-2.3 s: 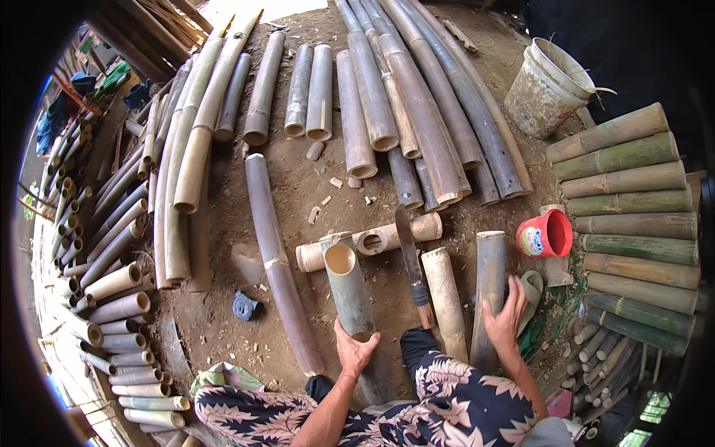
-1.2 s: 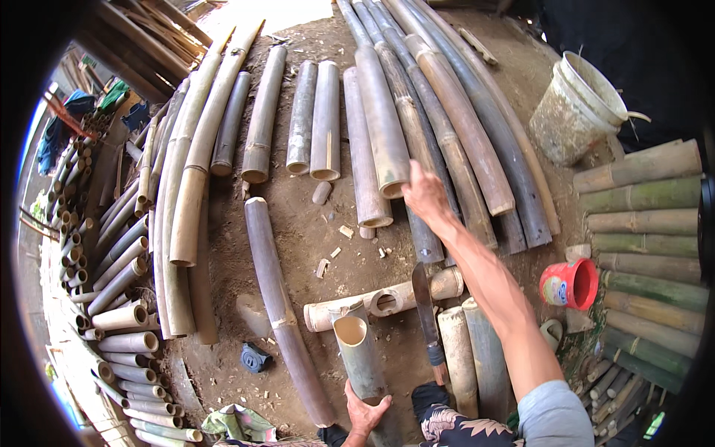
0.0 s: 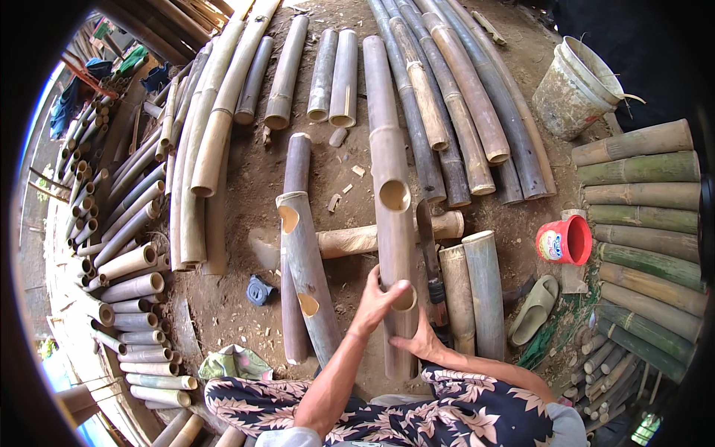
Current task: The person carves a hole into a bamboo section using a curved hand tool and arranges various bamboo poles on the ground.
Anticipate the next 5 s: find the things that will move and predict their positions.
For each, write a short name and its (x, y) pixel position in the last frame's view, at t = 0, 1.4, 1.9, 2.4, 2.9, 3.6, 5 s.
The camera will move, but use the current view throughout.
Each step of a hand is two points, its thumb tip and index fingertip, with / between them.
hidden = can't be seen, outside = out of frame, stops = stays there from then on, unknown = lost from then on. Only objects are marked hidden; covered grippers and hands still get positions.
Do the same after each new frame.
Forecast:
gray-green bamboo section with two holes: (308, 279) (292, 268) (247, 241) (237, 238) stops
tan bamboo section with oval holes: (395, 240) (397, 271) stops
long brown bamboo pole: (469, 87) (469, 87) (469, 87) (471, 124) (473, 148) (317, 145) (500, 273)
left hand: (404, 285)/(383, 266) (319, 300)/(288, 291) (253, 279)/(227, 263) (294, 279)/(276, 257) (427, 195)/(436, 117) (371, 177)/(303, 127) (522, 314)/(520, 218)
right hand: (390, 342)/(411, 296) (476, 301)/(503, 280) (490, 167)/(520, 146) (513, 180)/(467, 176) (630, 229)/(578, 199) (497, 294)/(505, 291) unknown

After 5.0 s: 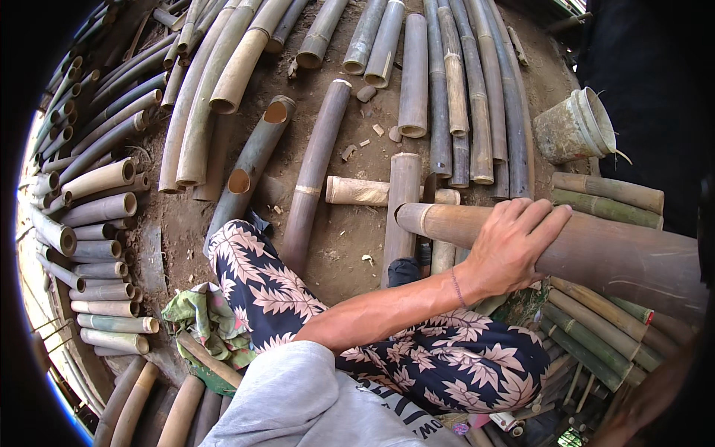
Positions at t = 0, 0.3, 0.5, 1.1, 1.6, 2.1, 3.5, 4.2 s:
long brown bamboo pole: (525, 238) (555, 229) (549, 179) (493, 212) (510, 216) (451, 152) (325, 163) (325, 163)
curved carving knife with dark handle: hidden hidden hidden (495, 263) (430, 254) (483, 252) (435, 244) (433, 248)
left hand: (537, 268)/(565, 203) (525, 254)/(550, 189) (527, 248)/(530, 177) (511, 258)/(487, 150) (490, 286)/(503, 173) (462, 167)/(411, 71) (425, 230)/(439, 234) (424, 235)/(435, 240)

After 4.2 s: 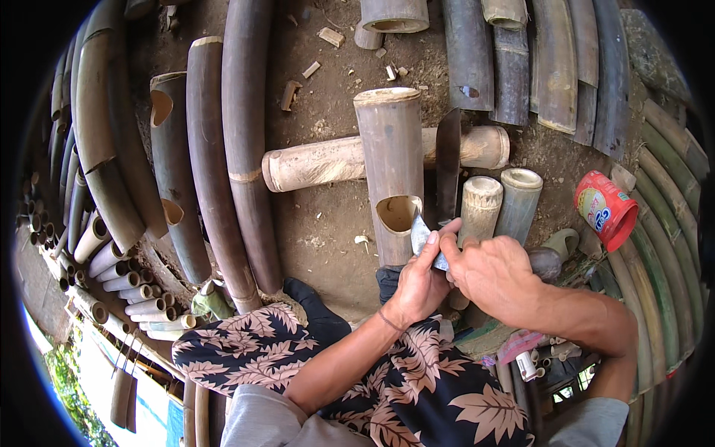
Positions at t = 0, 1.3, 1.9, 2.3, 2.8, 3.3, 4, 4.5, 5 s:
curved carving knife with dark handle: (442, 258) (403, 256) (388, 249) (427, 219) (422, 179) (375, 270) (376, 265) (408, 279) (364, 262)
left hand: (430, 234)/(454, 226) (405, 240)/(413, 260) (395, 230)/(384, 259) (413, 204)/(436, 231) (362, 207)/(400, 209) (330, 309)/(332, 279) (317, 299)/(324, 269) (376, 314)/(378, 281) (314, 293)/(320, 266)
right hand: (459, 271)/(456, 238) (413, 285)/(416, 252) (386, 277)/(395, 243) (446, 239)/(448, 222) (408, 208)/(416, 200) (386, 255)/(365, 256) (380, 263)/(362, 257) (402, 273)/(397, 273) (372, 256)/(352, 255)

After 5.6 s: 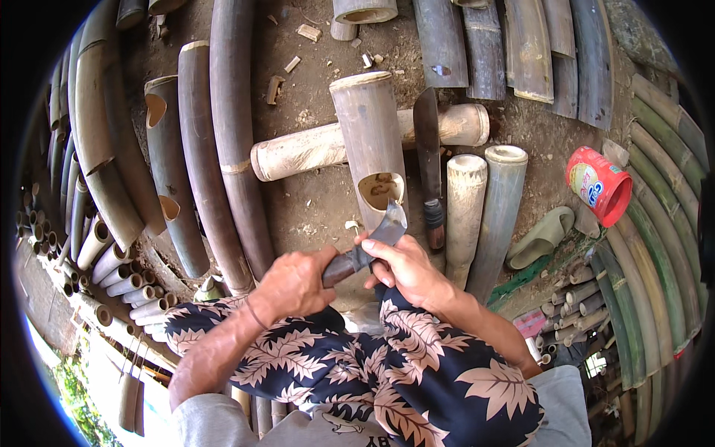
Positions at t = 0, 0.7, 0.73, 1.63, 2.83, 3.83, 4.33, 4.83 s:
curved carving knife with dark handle: (364, 250) (384, 253) (374, 250) (361, 247) (398, 244) (374, 188) (339, 228) (399, 234)
left hand: (329, 289)/(331, 263) (341, 281)/(342, 261) (325, 278)/(326, 261) (315, 263)/(314, 259) (399, 284)/(386, 263) (352, 183)/(341, 181) (294, 233)/(295, 226) (407, 270)/(396, 259)
right hand: (367, 241)/(356, 243) (384, 245)/(368, 244) (378, 243)/(359, 240) (366, 236)/(351, 234) (394, 226)/(392, 237) (402, 183)/(384, 172) (363, 222)/(343, 216) (394, 221)/(397, 226)

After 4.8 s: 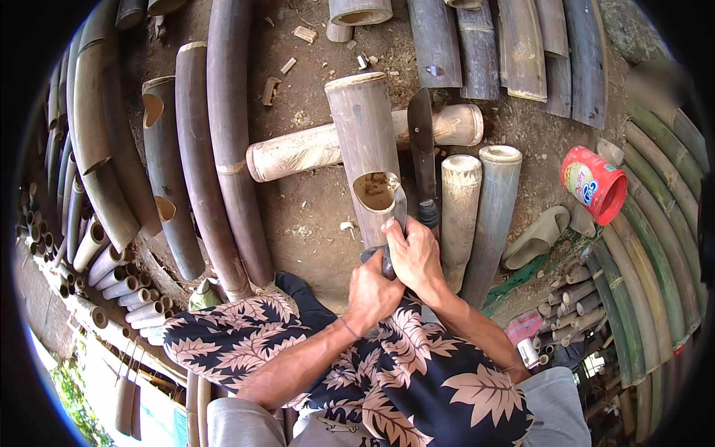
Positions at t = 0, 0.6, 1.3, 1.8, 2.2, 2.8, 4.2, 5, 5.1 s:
curved carving knife with dark handle: (393, 235) (337, 217) (403, 252) (430, 219) (391, 237) (401, 233) (387, 239) (417, 206) (414, 195)
left hand: (403, 271)/(391, 260) (324, 235)/(306, 227) (397, 326)/(366, 272) (415, 205)/(437, 215) (395, 230)/(399, 262) (407, 221)/(417, 240) (389, 226)/(394, 256) (421, 193)/(418, 226) (411, 184)/(428, 220)
right hand: (389, 221)/(391, 227) (343, 209)/(328, 208) (398, 267)/(385, 239) (452, 232)/(443, 209) (396, 259)/(401, 247) (417, 261)/(417, 233) (392, 268)/(395, 246) (431, 232)/(429, 203) (439, 220)/(434, 196)

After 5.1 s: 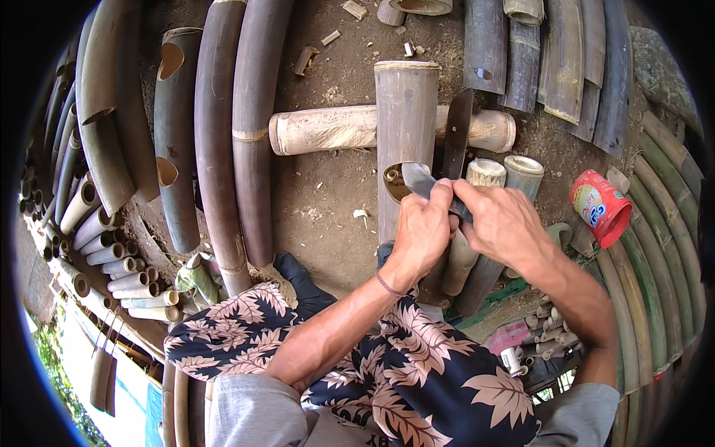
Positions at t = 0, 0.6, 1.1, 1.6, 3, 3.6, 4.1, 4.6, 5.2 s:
curved carving knife with dark handle: (442, 194) (441, 152) (394, 249) (378, 243) (395, 248) (435, 257) (452, 220) (414, 234) (410, 234)
left hand: (442, 183)/(452, 221) (392, 170)/(433, 185) (342, 298)/(340, 260) (340, 282)/(345, 259) (374, 296)/(369, 264) (434, 301)/(426, 255) (444, 205)/(465, 215) (418, 226)/(414, 263) (445, 245)/(398, 238)
right hand: (464, 223)/(463, 198) (425, 175)/(433, 166) (404, 234)/(384, 235) (382, 234)/(372, 239) (395, 229)/(385, 243) (420, 262)/(423, 249) (472, 235)/(471, 220) (420, 262)/(422, 242) (406, 259)/(417, 236)

